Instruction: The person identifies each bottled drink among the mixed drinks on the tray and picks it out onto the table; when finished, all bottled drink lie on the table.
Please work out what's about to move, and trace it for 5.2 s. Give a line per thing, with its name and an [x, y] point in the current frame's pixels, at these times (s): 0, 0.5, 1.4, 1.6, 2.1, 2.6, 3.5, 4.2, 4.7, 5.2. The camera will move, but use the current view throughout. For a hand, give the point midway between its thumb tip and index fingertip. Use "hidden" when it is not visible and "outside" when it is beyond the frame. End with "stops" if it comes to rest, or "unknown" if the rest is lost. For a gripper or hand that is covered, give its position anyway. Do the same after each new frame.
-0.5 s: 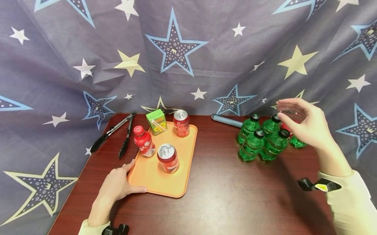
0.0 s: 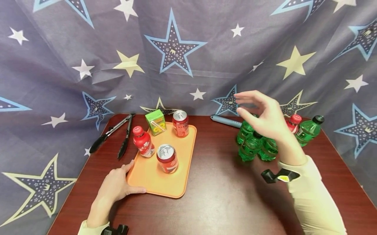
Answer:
red drink bottle: [143, 142] [143, 142] [143, 142] [143, 142] [143, 142] [143, 142] [148, 132] [173, 116] [205, 101] [242, 89]
right hand: [232, 103] [186, 107] [144, 127] [140, 130] [136, 136] [137, 137] [142, 127] [166, 112] [201, 97] [239, 85]

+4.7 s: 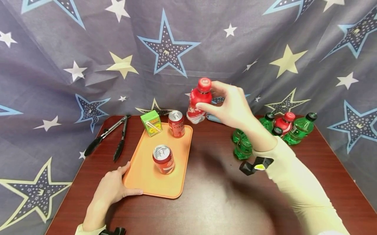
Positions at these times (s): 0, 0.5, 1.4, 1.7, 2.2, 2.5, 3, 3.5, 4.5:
red drink bottle: [200, 101] [236, 88] [301, 90] [309, 95] [313, 111] [312, 120] [304, 132] [296, 141] [290, 146]
right hand: [195, 97] [232, 85] [300, 82] [309, 86] [314, 103] [315, 113] [306, 127] [295, 136] [290, 139]

